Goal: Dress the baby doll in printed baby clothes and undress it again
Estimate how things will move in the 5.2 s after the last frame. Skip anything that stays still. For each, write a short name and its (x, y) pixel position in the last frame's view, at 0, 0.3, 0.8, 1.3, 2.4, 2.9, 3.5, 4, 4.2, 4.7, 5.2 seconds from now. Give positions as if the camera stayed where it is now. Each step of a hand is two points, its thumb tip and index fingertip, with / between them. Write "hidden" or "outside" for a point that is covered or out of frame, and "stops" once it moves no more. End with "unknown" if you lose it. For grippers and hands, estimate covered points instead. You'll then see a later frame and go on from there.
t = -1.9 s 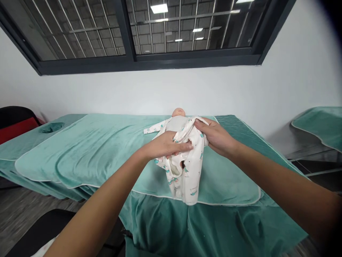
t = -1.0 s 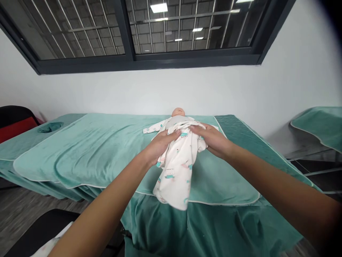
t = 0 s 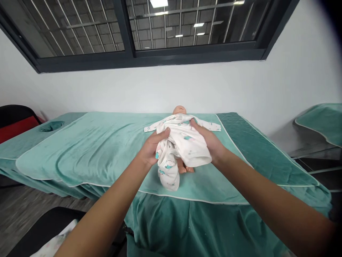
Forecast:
white printed baby pants: (179, 148) (179, 152) (180, 158) (186, 176) (184, 152) (181, 149) (179, 147) (181, 146) (182, 145) stops
left hand: (172, 130)/(179, 125) (181, 131)/(185, 127) (187, 143)/(188, 145) (196, 164)/(193, 166) (186, 142)/(187, 138) (181, 138)/(178, 138) (179, 132)/(178, 134) (178, 126)/(178, 129) (184, 130)/(182, 132) (181, 128)/(179, 131) (181, 129)/(182, 131)
right hand: (191, 120)/(177, 129) (188, 140)/(177, 137) (190, 150)/(185, 147) (193, 162)/(188, 160) (200, 144)/(200, 142) (197, 141)/(196, 135) (180, 135)/(182, 135) (182, 140)/(176, 134) (184, 133)/(183, 131) (182, 136)/(178, 137) (183, 133)/(180, 132)

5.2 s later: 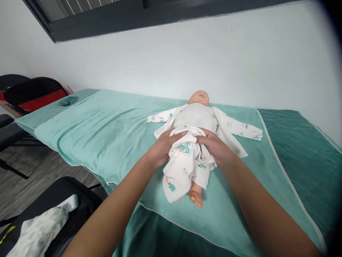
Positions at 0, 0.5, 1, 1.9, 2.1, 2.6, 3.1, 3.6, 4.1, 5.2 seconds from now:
white printed baby pants: (187, 158) (188, 160) (191, 182) (184, 192) (185, 188) (176, 174) (182, 161) (185, 163) (188, 160) (188, 160)
left hand: (188, 134)/(191, 134) (185, 134)/(190, 132) (180, 174)/(188, 175) (165, 194)/(170, 196) (167, 185)/(169, 189) (163, 156)/(165, 153) (169, 140)/(172, 136) (168, 147)/(164, 142) (169, 148)/(165, 145) (170, 138)/(171, 142)
right hand: (190, 139)/(187, 135) (187, 155)/(181, 149) (186, 160)/(187, 158) (180, 172)/(183, 171) (181, 167)/(185, 170) (181, 165)/(181, 165) (184, 148)/(189, 152) (190, 148)/(192, 149) (208, 140)/(208, 139) (204, 143)/(208, 144)

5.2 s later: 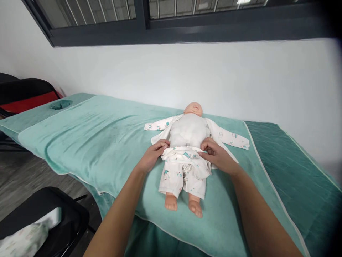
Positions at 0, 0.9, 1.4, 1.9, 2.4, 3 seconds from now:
white printed baby pants: (185, 168) (185, 160) stops
left hand: (168, 146)/(169, 150) (172, 133)/(170, 137) (174, 128)/(172, 131) (173, 131)/(170, 133) (174, 133)/(175, 133) (175, 134)/(178, 136)
right hand: (199, 152)/(203, 153) (201, 141)/(202, 143) (203, 129)/(206, 133) (206, 140)/(207, 139) (205, 145)/(206, 141) (204, 144)/(202, 137)

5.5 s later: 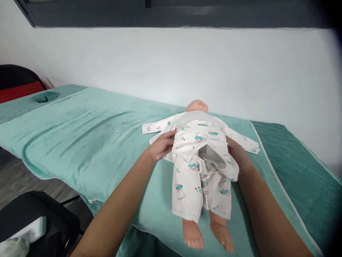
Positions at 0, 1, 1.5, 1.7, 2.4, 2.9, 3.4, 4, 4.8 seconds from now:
white printed baby pants: (203, 166) (198, 165) (197, 165) (197, 165) (195, 166) (196, 165) (197, 162) stops
left hand: (179, 144)/(184, 132) (178, 139)/(177, 139) (178, 132)/(181, 130) (180, 133)/(184, 130) (184, 120)/(182, 125) (184, 120)/(184, 121) (184, 113)/(183, 119) (182, 119)/(189, 114) (177, 131)/(182, 123)
right hand: (217, 140)/(212, 137) (215, 140)/(212, 137) (218, 136)/(217, 134) (215, 137)/(214, 133) (207, 126)/(208, 130) (209, 124)/(210, 127) (208, 119)/(210, 122) (207, 119)/(201, 118) (213, 139)/(209, 139)

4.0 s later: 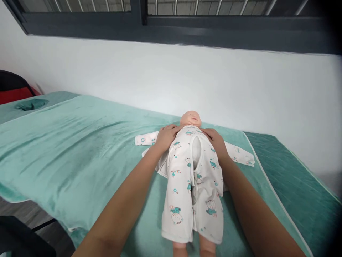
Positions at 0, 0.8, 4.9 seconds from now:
left hand: (178, 131)/(185, 127) (173, 145)/(178, 136) unknown
right hand: (204, 133)/(197, 130) (210, 153)/(206, 153) (210, 149)/(204, 148)

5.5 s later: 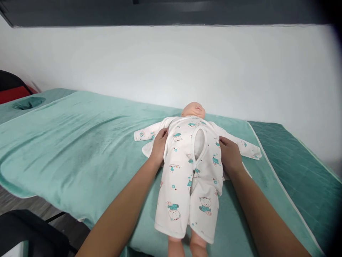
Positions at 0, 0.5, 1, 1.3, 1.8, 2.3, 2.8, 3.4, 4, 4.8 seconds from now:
white printed baby pants: (191, 171) (192, 171) (191, 171) (191, 168) (191, 173) (189, 180) (186, 188) (191, 173) (192, 184) (192, 179)
left hand: (171, 132)/(174, 132) (170, 129)/(172, 128) (187, 117)/(184, 120) (187, 117)/(182, 121) (166, 139)/(170, 135) (162, 231)/(167, 218) (160, 251)/(163, 256) (189, 241)/(199, 233) (202, 249)/(209, 245) (161, 180)/(164, 167)
right hand: (215, 141)/(209, 139) (214, 140)/(211, 136) (202, 120)/(202, 122) (200, 121)/(204, 127) (218, 144)/(215, 135) (197, 250)/(193, 235) (182, 256)/(177, 256) (210, 240)/(207, 230) outside (209, 197)/(206, 178)

